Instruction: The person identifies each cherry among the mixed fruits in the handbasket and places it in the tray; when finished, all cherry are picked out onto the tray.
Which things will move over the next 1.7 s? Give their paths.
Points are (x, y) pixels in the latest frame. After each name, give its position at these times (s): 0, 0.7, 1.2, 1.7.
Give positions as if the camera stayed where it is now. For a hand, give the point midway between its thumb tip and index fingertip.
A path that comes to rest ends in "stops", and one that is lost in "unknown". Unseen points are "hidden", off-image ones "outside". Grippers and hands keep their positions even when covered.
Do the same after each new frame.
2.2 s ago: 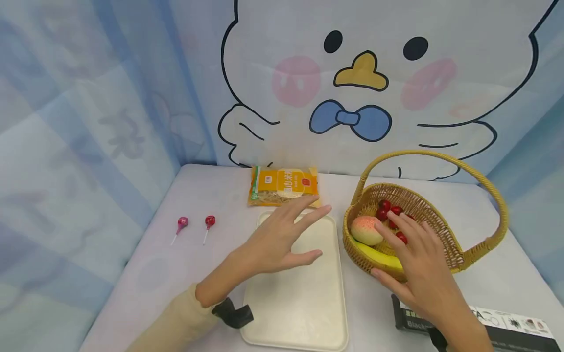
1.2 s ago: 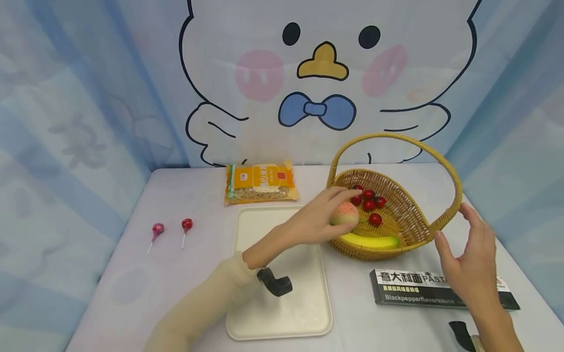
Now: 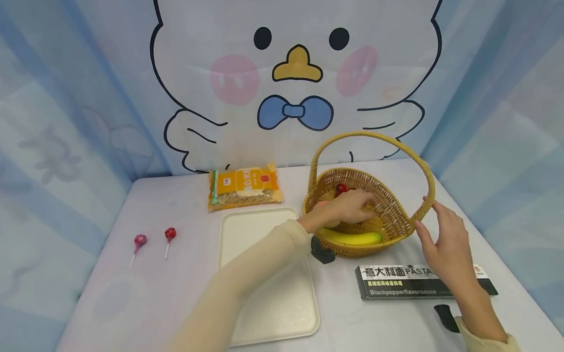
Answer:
left hand: (376, 210) (367, 219) (369, 216) (370, 213)

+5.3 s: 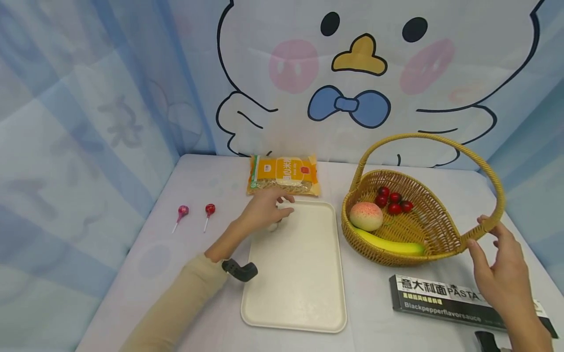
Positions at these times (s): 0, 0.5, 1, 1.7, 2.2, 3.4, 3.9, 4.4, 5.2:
red cherry: (395, 208) (395, 208) (395, 208) (395, 208) (395, 208) hidden hidden (412, 205) (409, 202)
left hand: (295, 207) (319, 202) (349, 203) (394, 201) (410, 200) (406, 208) (400, 214) (408, 208) (413, 205)

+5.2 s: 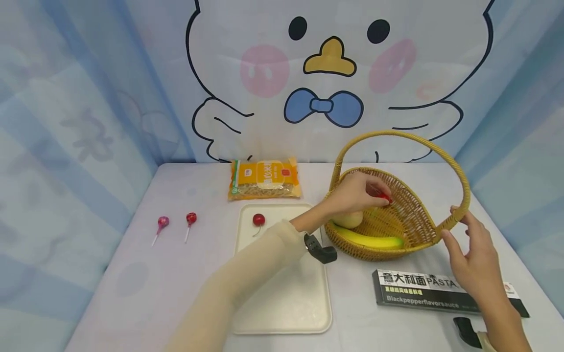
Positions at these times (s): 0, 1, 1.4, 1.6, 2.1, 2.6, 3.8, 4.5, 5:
red cherry: (384, 198) (315, 199) (288, 203) (284, 206) (281, 213) (280, 216) hidden (281, 218) (281, 218)
left hand: (388, 200) (319, 199) (295, 202) (291, 206) (288, 214) (287, 217) (320, 204) (351, 201) (377, 203)

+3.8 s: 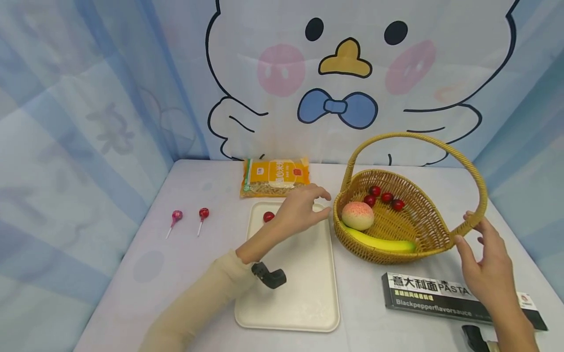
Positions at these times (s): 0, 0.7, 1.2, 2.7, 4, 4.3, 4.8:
red cherry: (369, 200) (369, 200) hidden hidden (378, 191) (376, 203) (355, 204)
left hand: (331, 205) (363, 202) (389, 206) (383, 200) (388, 199) (381, 204) (359, 205)

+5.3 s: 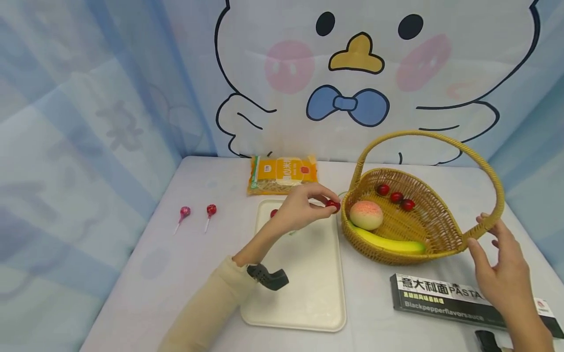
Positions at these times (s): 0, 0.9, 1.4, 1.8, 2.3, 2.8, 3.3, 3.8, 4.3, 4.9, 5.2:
red cherry: (333, 205) (316, 213) (316, 218) (325, 221) stops
left hand: (337, 207) (323, 215) (323, 218) (323, 218) (327, 214) (355, 203) (406, 196) (425, 190) (424, 192) (425, 187) (419, 196)

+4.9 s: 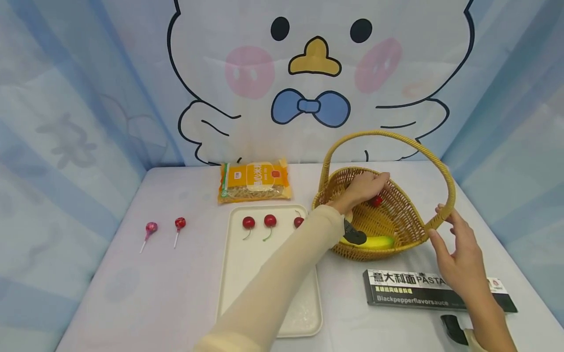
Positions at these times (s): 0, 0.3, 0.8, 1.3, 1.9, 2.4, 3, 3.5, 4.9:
red cherry: (375, 200) (375, 200) (379, 200) (383, 200) (381, 199) (373, 199) (339, 203) (306, 208) (241, 249)
left hand: (389, 182) (384, 191) (384, 203) (387, 201) (387, 199) (376, 200) (342, 203) (309, 209) (248, 249)

